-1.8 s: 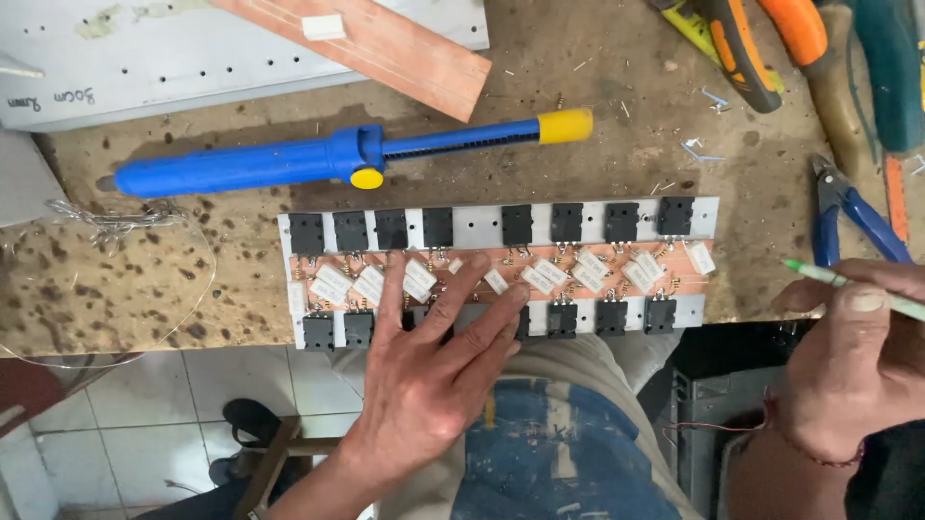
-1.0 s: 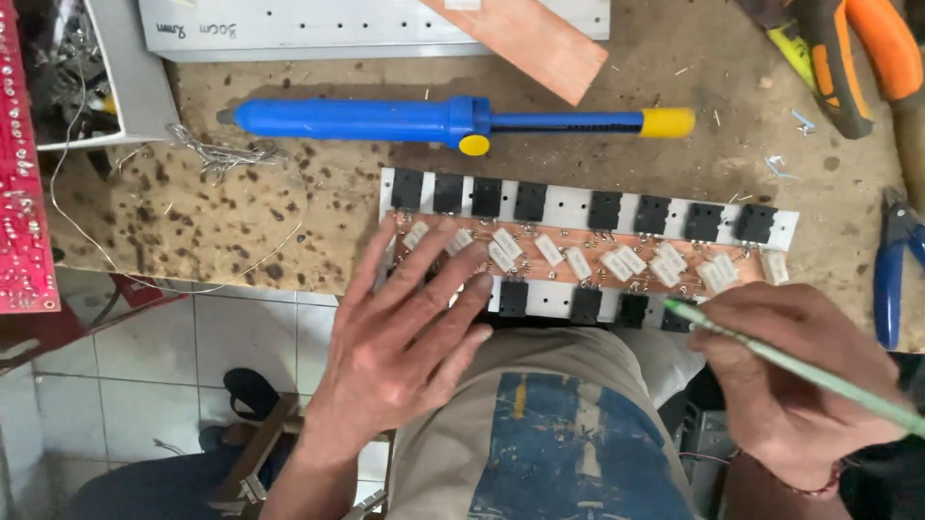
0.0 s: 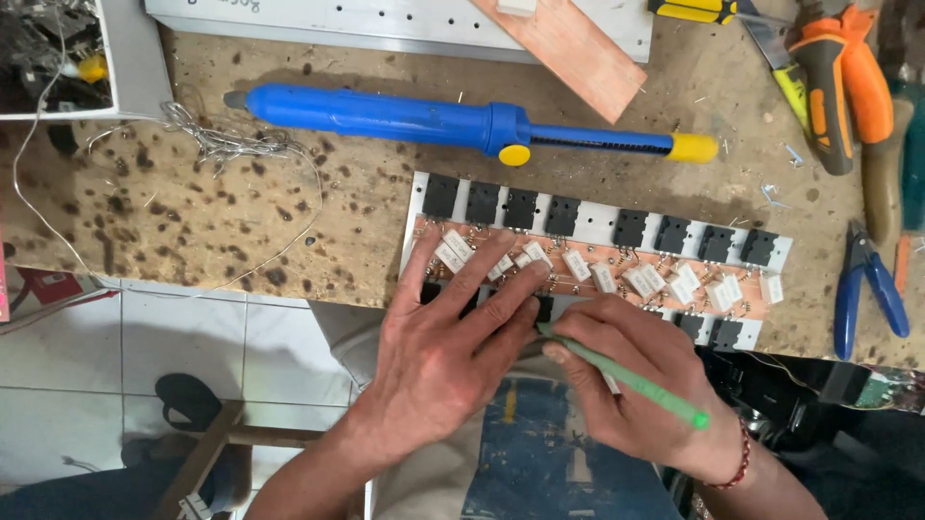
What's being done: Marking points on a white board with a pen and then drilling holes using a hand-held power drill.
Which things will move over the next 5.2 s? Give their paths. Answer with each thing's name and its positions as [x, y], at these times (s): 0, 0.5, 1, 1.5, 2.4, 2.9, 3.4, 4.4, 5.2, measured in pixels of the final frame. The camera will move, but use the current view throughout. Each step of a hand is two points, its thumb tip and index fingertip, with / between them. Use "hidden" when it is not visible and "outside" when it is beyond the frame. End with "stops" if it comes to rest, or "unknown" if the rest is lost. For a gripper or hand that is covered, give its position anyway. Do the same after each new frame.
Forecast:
green pen: [624, 376] [595, 393] [601, 389] [597, 391] [594, 383] [596, 392] [852, 360] [729, 391] [561, 374]
left hand: [536, 312]/[537, 308] [535, 315]/[534, 317] [536, 313]/[533, 320] [536, 316]/[532, 318] [538, 316]/[531, 319] [540, 312]/[536, 319] [537, 312]/[537, 312] [501, 334]/[500, 311] [499, 318]/[497, 302]
right hand: [558, 357]/[554, 331] [541, 361]/[552, 335] [551, 371]/[550, 334] [546, 362]/[552, 334] [546, 357]/[554, 333] [545, 362]/[550, 337] [786, 323]/[785, 305] [617, 358]/[609, 337] [502, 353]/[502, 330]

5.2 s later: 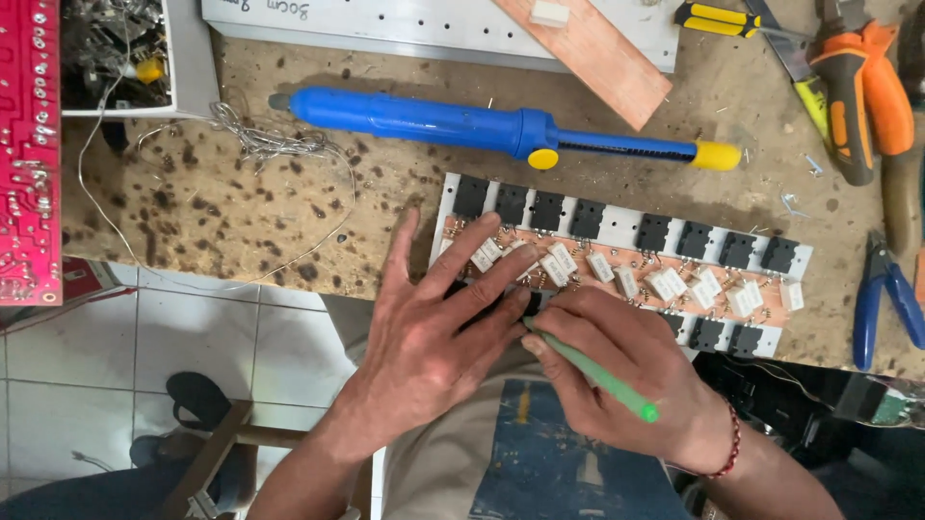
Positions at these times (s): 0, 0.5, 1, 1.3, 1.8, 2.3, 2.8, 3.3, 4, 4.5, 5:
green pen: [591, 371] [567, 380] [581, 374] [579, 375] [576, 371] [834, 352] [836, 362] [792, 375] [585, 328] [527, 371] [520, 358]
left hand: [530, 316]/[528, 300] [527, 312]/[523, 297] [524, 314]/[525, 300] [523, 312]/[522, 300] [523, 313]/[523, 304] [529, 312]/[522, 306] [532, 318]/[529, 305] [496, 328]/[489, 290] [480, 313]/[482, 295] [469, 320]/[480, 288] [472, 316]/[480, 290]
right hand: [532, 350]/[533, 327] [519, 351]/[531, 325] [530, 352]/[538, 326] [531, 353]/[536, 322] [529, 353]/[535, 323] [775, 316]/[768, 313] [782, 343]/[778, 325] [712, 344]/[714, 339] [507, 329]/[509, 303] [479, 350]/[489, 319] [478, 344]/[485, 312]

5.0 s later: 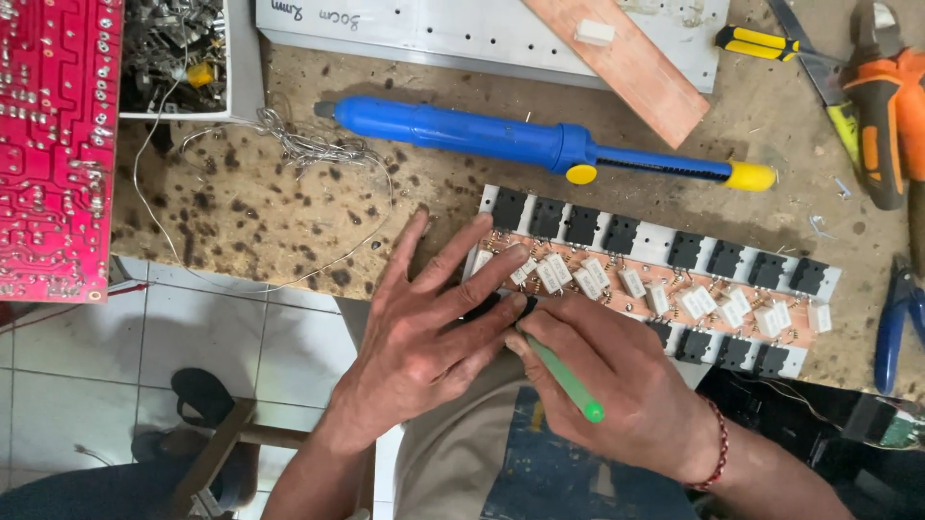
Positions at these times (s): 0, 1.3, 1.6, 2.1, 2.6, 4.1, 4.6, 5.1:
green pen: [559, 371] [557, 373] [670, 343] [855, 349] [648, 342] [513, 359] [512, 369] [588, 363]
left hand: [515, 328]/[522, 302] [514, 326]/[523, 306] [523, 325]/[524, 309] [530, 328]/[530, 310] [484, 323]/[493, 309] [468, 322]/[476, 314] [472, 328]/[480, 316] [476, 322]/[485, 312]
right hand: [516, 355]/[525, 324] [519, 356]/[527, 328] [557, 339]/[555, 330] [797, 317]/[787, 313] [550, 344]/[544, 322] [475, 350]/[482, 322] [471, 351]/[480, 328] [503, 355]/[509, 332]

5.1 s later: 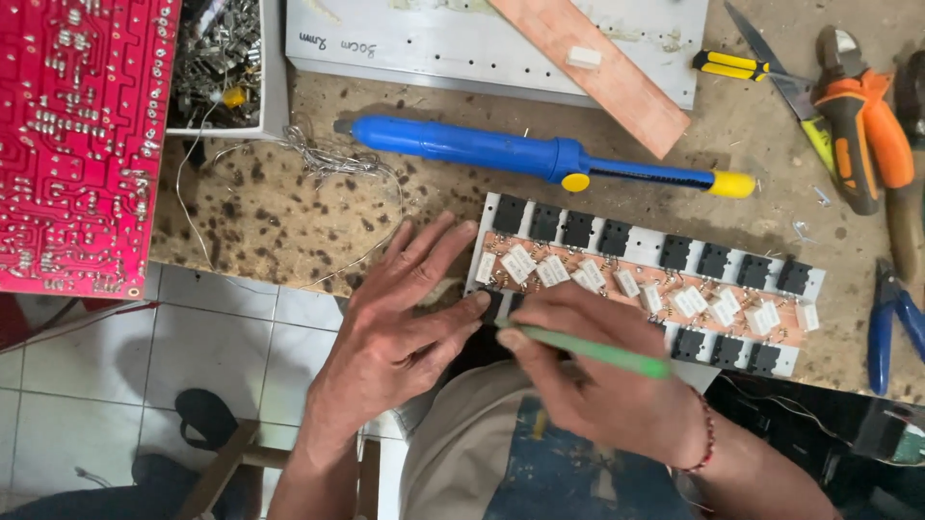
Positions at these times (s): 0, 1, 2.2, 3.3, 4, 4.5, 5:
green pen: [582, 347] outside [702, 237] [714, 226] [699, 204] [665, 206] [661, 218]
left hand: [479, 318]/[488, 307] [679, 341]/[648, 267] [654, 316]/[633, 255] [652, 315]/[630, 257] [645, 321]/[631, 256] [641, 324]/[629, 253] [639, 315]/[627, 253]
right hand: [505, 341]/[510, 321] [821, 262]/[831, 249] [652, 226]/[653, 220] [652, 220]/[653, 214] [623, 212]/[625, 208] [606, 209]/[609, 209] [607, 210]/[605, 208]

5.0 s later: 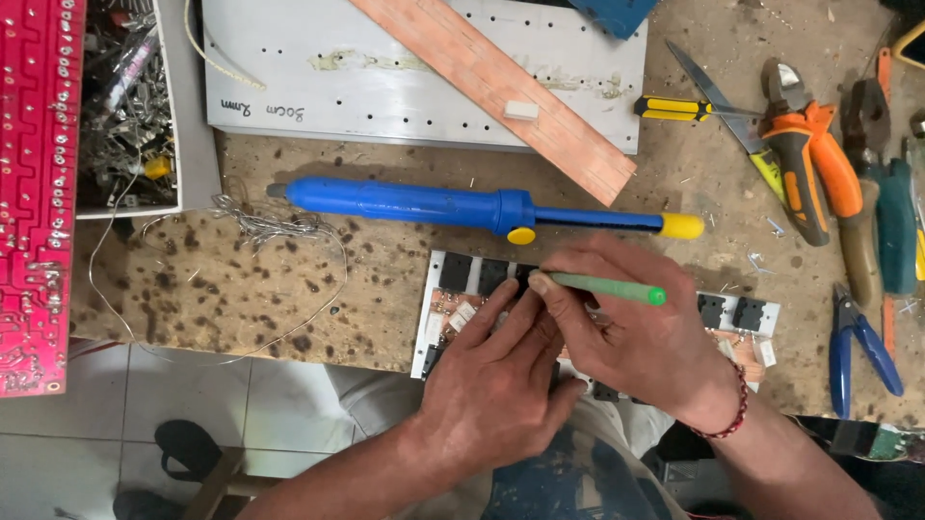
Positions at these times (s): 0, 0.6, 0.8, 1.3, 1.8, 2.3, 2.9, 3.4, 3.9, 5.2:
green pen: [598, 285] [597, 274] [599, 284] [597, 268] [560, 271] [556, 274] [556, 276] [553, 260] [527, 250] [500, 270]
left hand: [587, 374]/[573, 310] [586, 377]/[570, 311] [586, 373]/[575, 312] [587, 379]/[571, 320] [580, 384]/[573, 318] [582, 376]/[584, 321] [581, 381]/[580, 323] [580, 387]/[570, 320] [574, 387]/[560, 333] [570, 383]/[563, 356]
right hand: [544, 276]/[543, 273] [543, 275]/[547, 271] [546, 274]/[549, 276] [525, 272]/[525, 266] [504, 273]/[507, 264] [501, 271]/[505, 266] [499, 271]/[503, 272] [501, 270]/[501, 270] [461, 265]/[467, 264] [454, 268]/[456, 263]

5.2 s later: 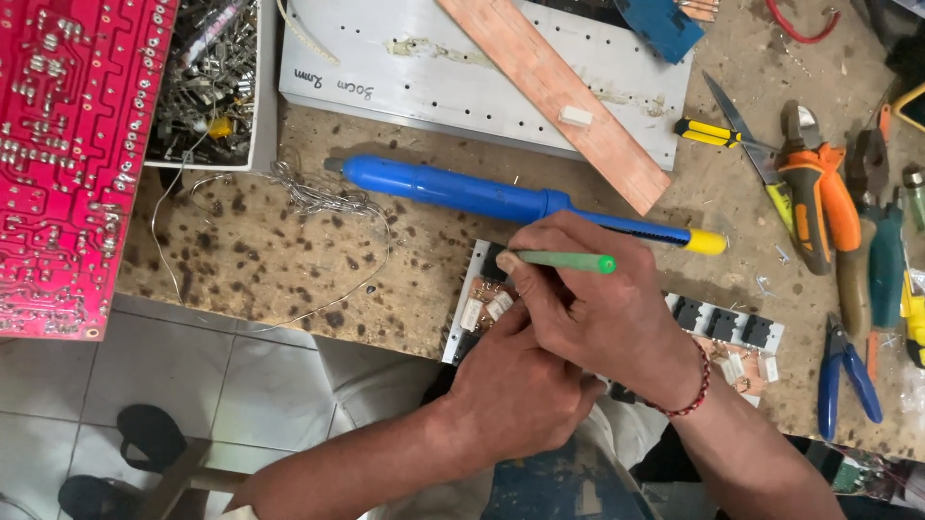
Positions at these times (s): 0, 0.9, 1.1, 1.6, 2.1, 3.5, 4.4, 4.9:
green pen: [558, 260] [814, 316] [785, 318] [756, 319] [756, 317] [812, 326] [799, 327] [803, 321]
left hand: [599, 379]/[592, 354] [617, 387]/[607, 316] [617, 388]/[605, 317] [625, 384]/[608, 315] [621, 384]/[610, 315] stops
right hand: [513, 255]/[516, 250] [715, 307]/[720, 299] [704, 308]/[705, 302] [688, 307]/[694, 296] [688, 306]/[699, 296] [735, 312]/[741, 304] stops

